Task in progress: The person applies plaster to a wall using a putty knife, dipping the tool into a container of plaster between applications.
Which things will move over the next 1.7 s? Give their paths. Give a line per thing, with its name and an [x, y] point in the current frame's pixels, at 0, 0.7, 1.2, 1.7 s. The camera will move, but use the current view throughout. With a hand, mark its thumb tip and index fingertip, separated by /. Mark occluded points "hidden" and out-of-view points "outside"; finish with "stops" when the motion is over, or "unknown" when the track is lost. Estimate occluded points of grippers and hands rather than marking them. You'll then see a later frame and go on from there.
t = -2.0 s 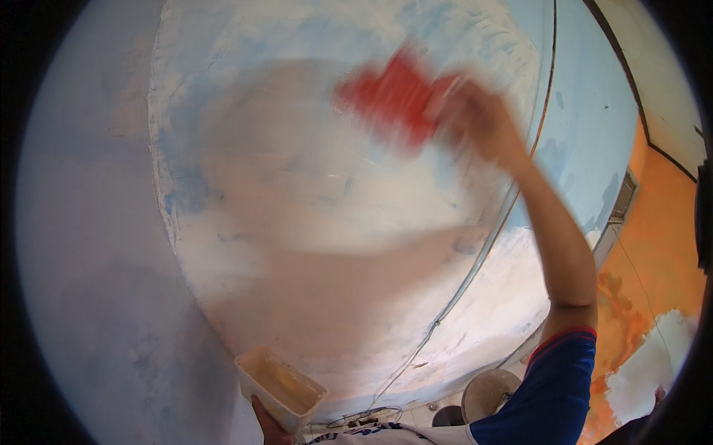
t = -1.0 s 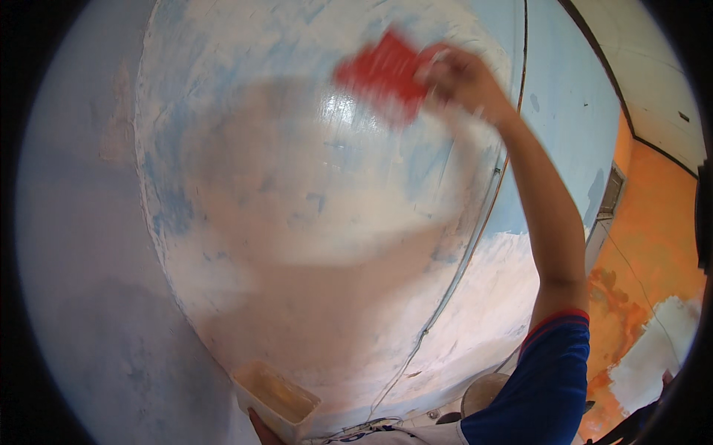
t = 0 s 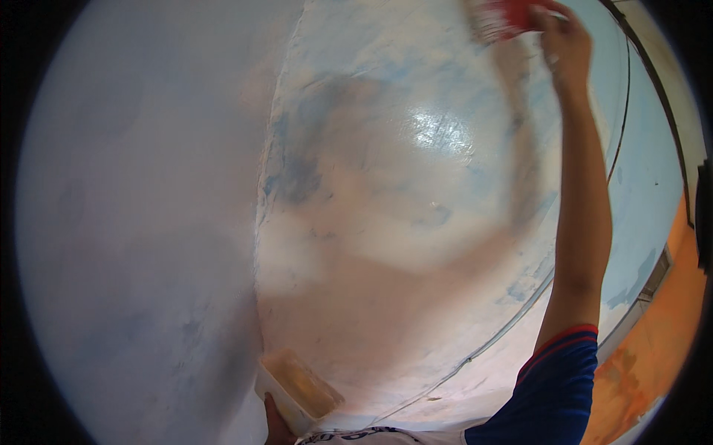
red putty knife: [505, 16] [320, 128] [299, 172] [289, 199]
rectangular plastic plaster container: [299, 390] [273, 386] [276, 380] [280, 385]
left hand: [267, 393]/[292, 384] [242, 388]/[269, 379] [245, 381]/[274, 377] [249, 386]/[275, 378]
right hand: [535, 9]/[535, 2] [349, 107]/[343, 98] [319, 164]/[311, 148] [307, 191]/[306, 177]

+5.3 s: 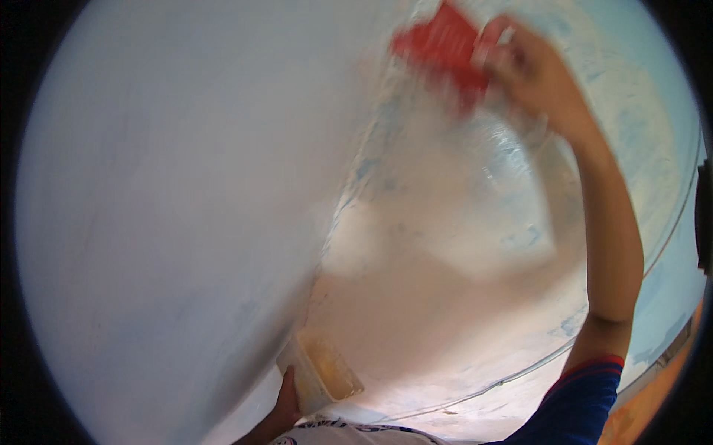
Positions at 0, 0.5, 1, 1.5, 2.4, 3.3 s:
red putty knife: [446, 55] [463, 51] [469, 33] [511, 30] [481, 87] [536, 115]
right hand: [483, 53]/[489, 49] [482, 71]/[482, 68] [490, 41]/[493, 42] [509, 20]/[508, 15] [519, 88]/[520, 69] [599, 140]/[598, 126]

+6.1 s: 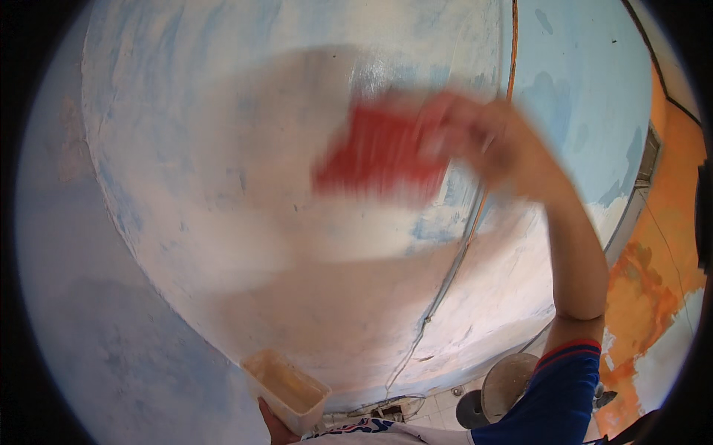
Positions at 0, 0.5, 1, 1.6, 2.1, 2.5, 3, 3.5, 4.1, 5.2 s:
red putty knife: [382, 152] outside outside [218, 214] [185, 174] [184, 47] outside outside [118, 12] hidden
rectangular plastic plaster container: hidden hidden [275, 391] [248, 389] [241, 385] [244, 389] [239, 388] [245, 386] [245, 383] [240, 381]
right hand: [452, 130]/[442, 115] [498, 22]/[494, 14] outside [255, 203]/[243, 180] [216, 181]/[205, 158] [172, 32]/[184, 17] outside outside unknown

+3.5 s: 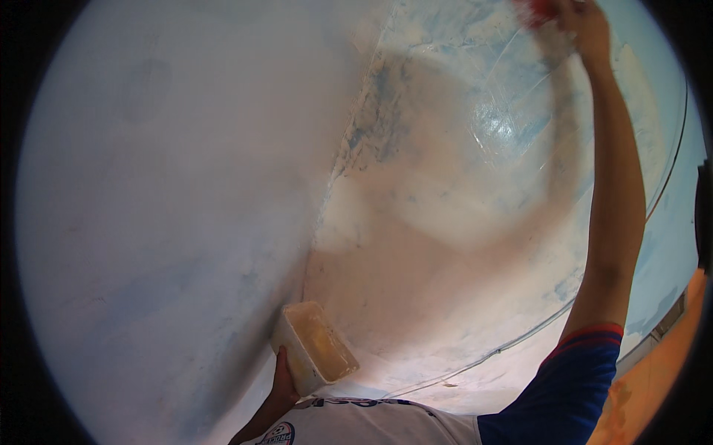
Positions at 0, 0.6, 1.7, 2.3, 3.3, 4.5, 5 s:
red putty knife: [537, 10] outside outside [494, 6] [390, 258] [437, 152] outside
right hand: [556, 1]/[553, 2] outside outside/[607, 2] [518, 10]/[520, 6] [434, 270]/[393, 252] [458, 150]/[459, 133] [531, 6]/outside

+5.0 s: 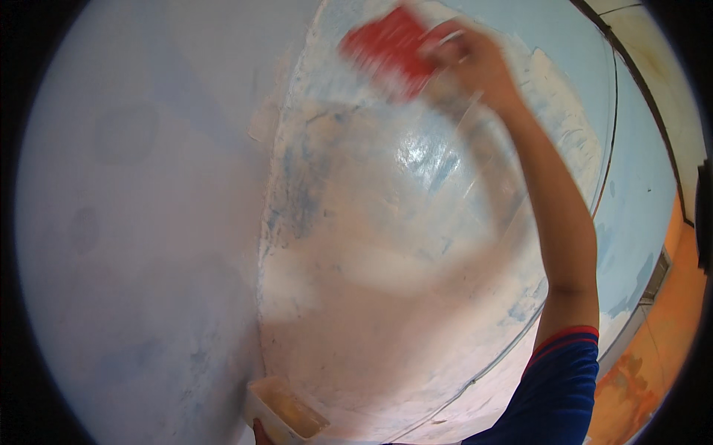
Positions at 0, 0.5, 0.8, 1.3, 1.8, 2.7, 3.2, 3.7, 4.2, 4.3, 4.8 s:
red putty knife: [392, 51] [445, 139] [451, 182] [416, 278] [513, 149] [497, 261] [495, 307] [532, 238] [598, 166] [580, 203] [400, 387]
rectangular plastic plaster container: hidden [290, 414] [294, 416] [301, 420] [308, 423] [331, 425] [334, 424] [333, 420] [335, 418] [335, 418] [324, 426]
right hand: [429, 47]/[431, 39] [489, 152]/[489, 138] [484, 190]/[484, 172] [454, 257]/[451, 242] [548, 165]/[544, 155] [518, 261]/[518, 244] [514, 303]/[514, 288] [556, 254]/[557, 243] [621, 145]/[623, 141] [632, 161]/[630, 156] [419, 394]/[423, 393]

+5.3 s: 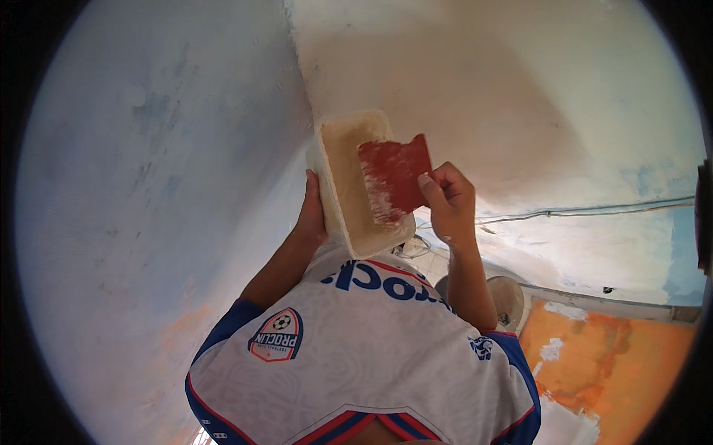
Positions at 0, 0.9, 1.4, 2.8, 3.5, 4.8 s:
red putty knife: [394, 178] [547, 35] [497, 74] hidden hidden outside
rectangular plastic plaster container: [363, 184] [349, 188] [354, 189] hidden [340, 181] [328, 184]
left hand: [308, 169]/[348, 165] [298, 179]/[332, 170] [304, 177]/[337, 170] unknown
right hand: [422, 178]/[430, 192] [591, 63]/[594, 46] [535, 96]/[534, 69] unknown

